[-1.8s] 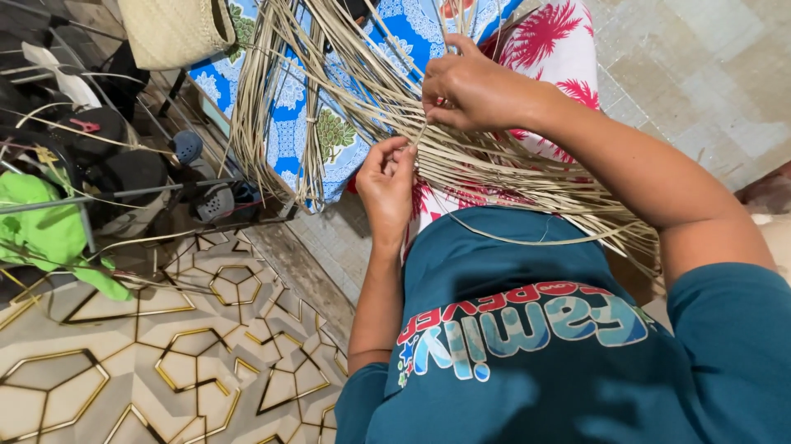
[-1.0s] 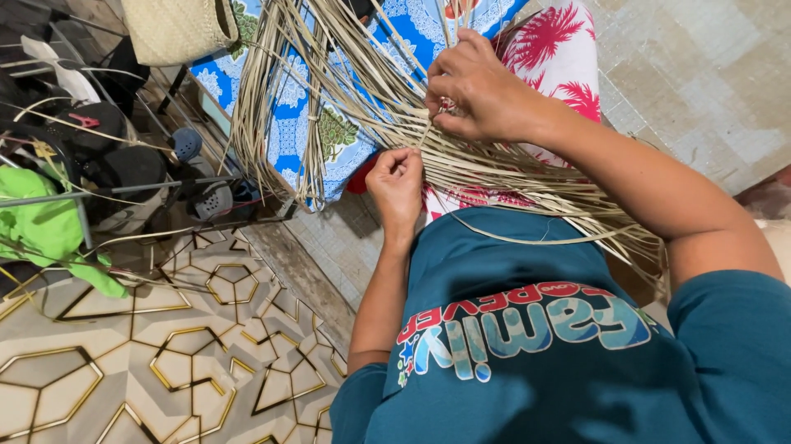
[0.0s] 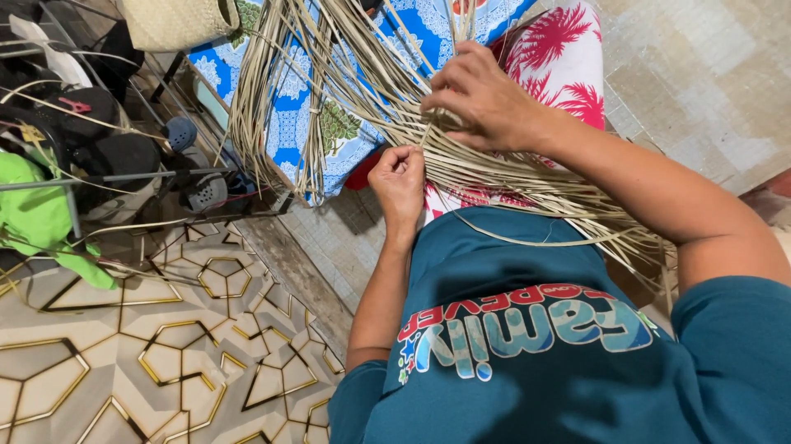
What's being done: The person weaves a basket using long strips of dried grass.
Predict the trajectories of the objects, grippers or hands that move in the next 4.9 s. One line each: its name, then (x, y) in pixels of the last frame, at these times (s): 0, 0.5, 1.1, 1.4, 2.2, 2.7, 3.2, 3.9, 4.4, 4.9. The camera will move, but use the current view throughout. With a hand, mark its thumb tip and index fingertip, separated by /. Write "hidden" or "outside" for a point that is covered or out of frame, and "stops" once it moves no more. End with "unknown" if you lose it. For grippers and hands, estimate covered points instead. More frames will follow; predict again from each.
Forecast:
partly woven grass basket with long loose strands: (457, 143) (453, 148) (453, 148) (448, 147) (442, 147) (440, 157) (442, 160) (442, 159) (447, 162) (449, 163)
left hand: (417, 150)/(422, 151) (417, 151)/(423, 151) (420, 153)/(427, 155) (410, 157)/(418, 165) (405, 151)/(410, 144) (397, 151)/(403, 145) (403, 160)/(406, 160) (409, 163)/(417, 159) (415, 150)/(423, 154) (417, 162)/(420, 160)
right hand: (440, 138)/(423, 105) (436, 132)/(418, 134) (419, 128)/(409, 133) (416, 146)/(425, 145) (399, 135)/(414, 136) (408, 155)/(406, 149) (392, 145)/(399, 149) (400, 150)/(413, 150) (427, 160)/(421, 157) (408, 152)/(400, 150)

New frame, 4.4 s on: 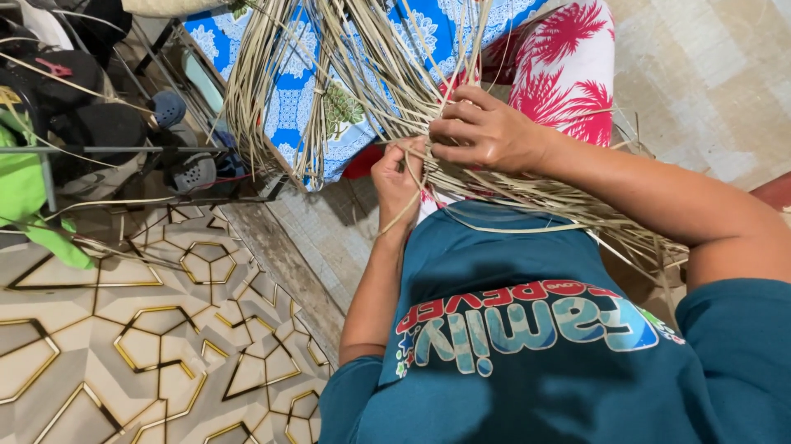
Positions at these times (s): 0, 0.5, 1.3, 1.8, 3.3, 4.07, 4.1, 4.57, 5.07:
partly woven grass basket with long loose strands: (455, 155) (456, 156) (452, 158) (449, 159) (455, 161) (438, 158) (439, 158) (444, 153) (451, 146)
left hand: (422, 141)/(430, 146) (422, 154)/(425, 152) (419, 147)/(422, 148) (418, 153)/(427, 151) (438, 148)/(430, 151) (438, 137)/(424, 125) (439, 134)/(425, 123) (428, 125)/(422, 122) (350, 87)/(359, 87)
right hand: (436, 151)/(430, 148) (415, 142)/(408, 140) (436, 153)/(430, 143) (413, 143)/(408, 136) (410, 141)/(416, 136) (446, 192)/(439, 192) (445, 194)/(443, 194) (477, 214)/(479, 213) (642, 246)/(627, 264)

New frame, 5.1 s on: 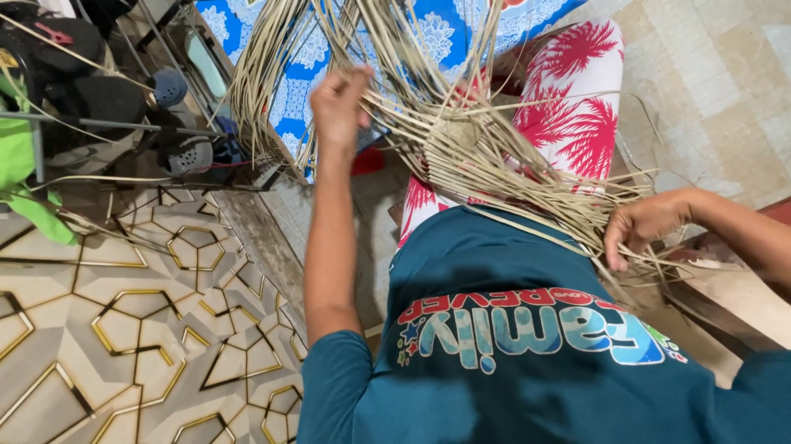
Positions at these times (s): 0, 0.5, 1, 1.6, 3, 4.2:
partly woven grass basket with long loose strands: (457, 141) (455, 143) (428, 124) stops
left hand: (360, 73)/(369, 74) (260, 70)/(282, 74) (289, 170)/(290, 175) (326, 170)/(322, 156) (337, 166)/(337, 162) (327, 162)/(329, 162)
right hand: (633, 254)/(617, 271) (659, 253)/(668, 252) unknown

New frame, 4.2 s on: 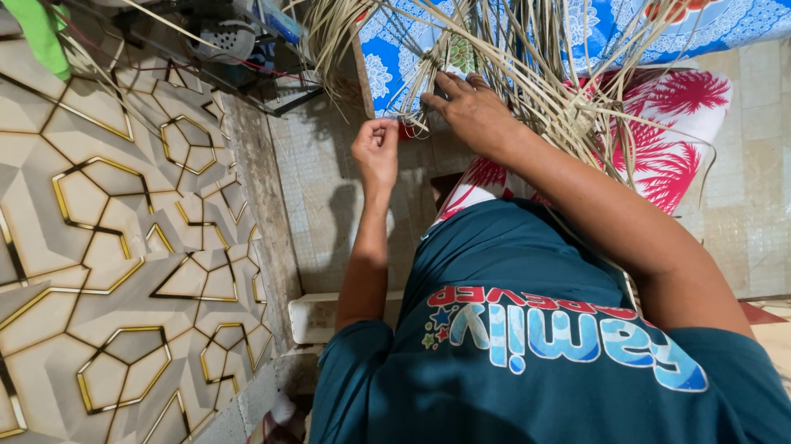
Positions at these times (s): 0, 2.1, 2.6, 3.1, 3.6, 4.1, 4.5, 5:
single long dried grass strip: (398, 113) hidden (504, 193) (507, 179) (448, 181) (511, 147) (501, 167) (552, 152)
left hand: (393, 123)/(394, 123) (280, 151)/(283, 158) (505, 186)/(507, 188) (487, 155)/(494, 157) (370, 91)/(376, 90) (518, 112)/(540, 85) (513, 90)/(532, 72) (549, 155)/(554, 152)
right hand: (478, 115)/(421, 93) (456, 111)/(425, 89) (507, 186)/(502, 171) (517, 194)/(517, 199) (541, 238)/(539, 246) (534, 165)/(522, 164) (516, 166)/(499, 168) (558, 160)/(563, 147)

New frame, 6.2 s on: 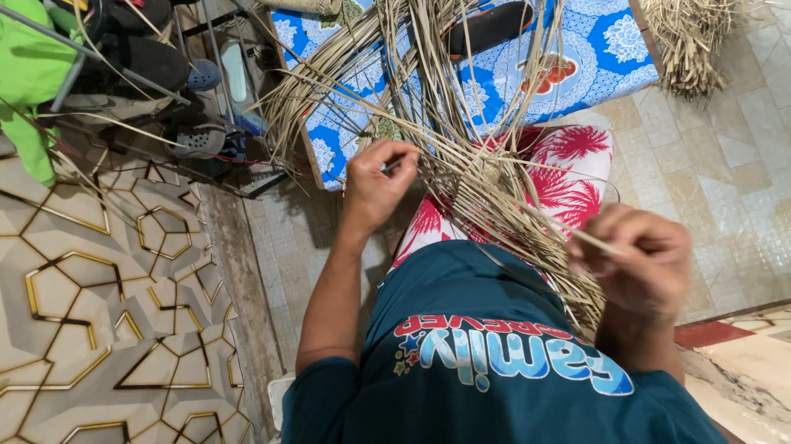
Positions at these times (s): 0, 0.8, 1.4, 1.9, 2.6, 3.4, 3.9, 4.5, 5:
single long dried grass strip: (513, 203) (543, 191) (510, 222) (493, 231) (461, 179) (443, 184) (439, 190) (511, 234) (503, 188)
left hand: (412, 158)/(417, 156) (268, 136)/(272, 130) (504, 232)/(514, 218) (480, 230)/(489, 217) (335, 141)/(345, 133) (223, 164)/(228, 152) (213, 175)/(215, 165) (499, 238)/(509, 231) (405, 168)/(415, 172)
right hand: (609, 252)/(603, 256) outside (533, 231)/(527, 236) (515, 246)/(511, 251) (582, 226)/(577, 234) (659, 220)/(658, 231) (660, 228)/(656, 243) (518, 237)/(517, 235) (612, 204)/(606, 211)

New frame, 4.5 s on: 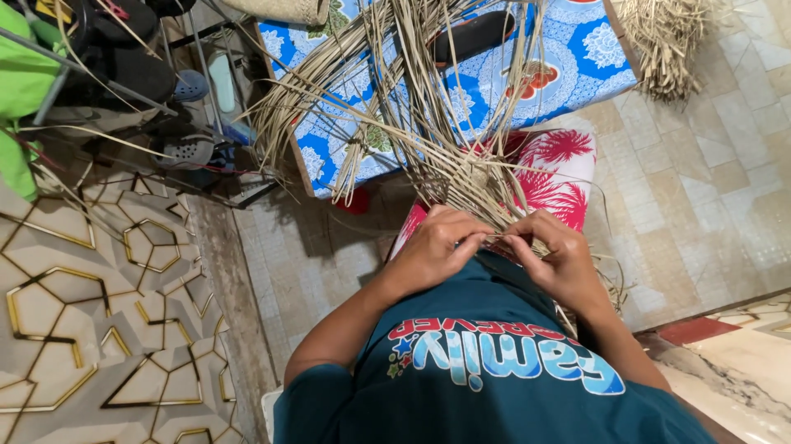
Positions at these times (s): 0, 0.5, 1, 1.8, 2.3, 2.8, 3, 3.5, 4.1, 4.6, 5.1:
partly woven grass basket with long loose strands: (480, 175) (480, 175) (480, 175) (480, 175) (480, 175) (481, 178) (493, 177) (501, 178) (495, 184) (490, 184) (472, 185)
single long dried grass strip: (497, 236) (488, 191) (436, 179) (460, 165) (444, 174) (446, 186) (469, 157) (462, 161) (452, 170) (444, 181) hidden
left hand: (485, 240)/(495, 233) (392, 174)/(402, 177) (425, 178)/(432, 181) (375, 164)/(383, 168) (407, 189)/(408, 173) (439, 194)/(440, 195) (437, 198)/(439, 197) (434, 193)/(433, 187) (433, 192)/(437, 195) (431, 196)/(434, 200) (409, 191)/(413, 187)
right hand: (504, 238)/(503, 237) (592, 204)/(586, 211) unknown

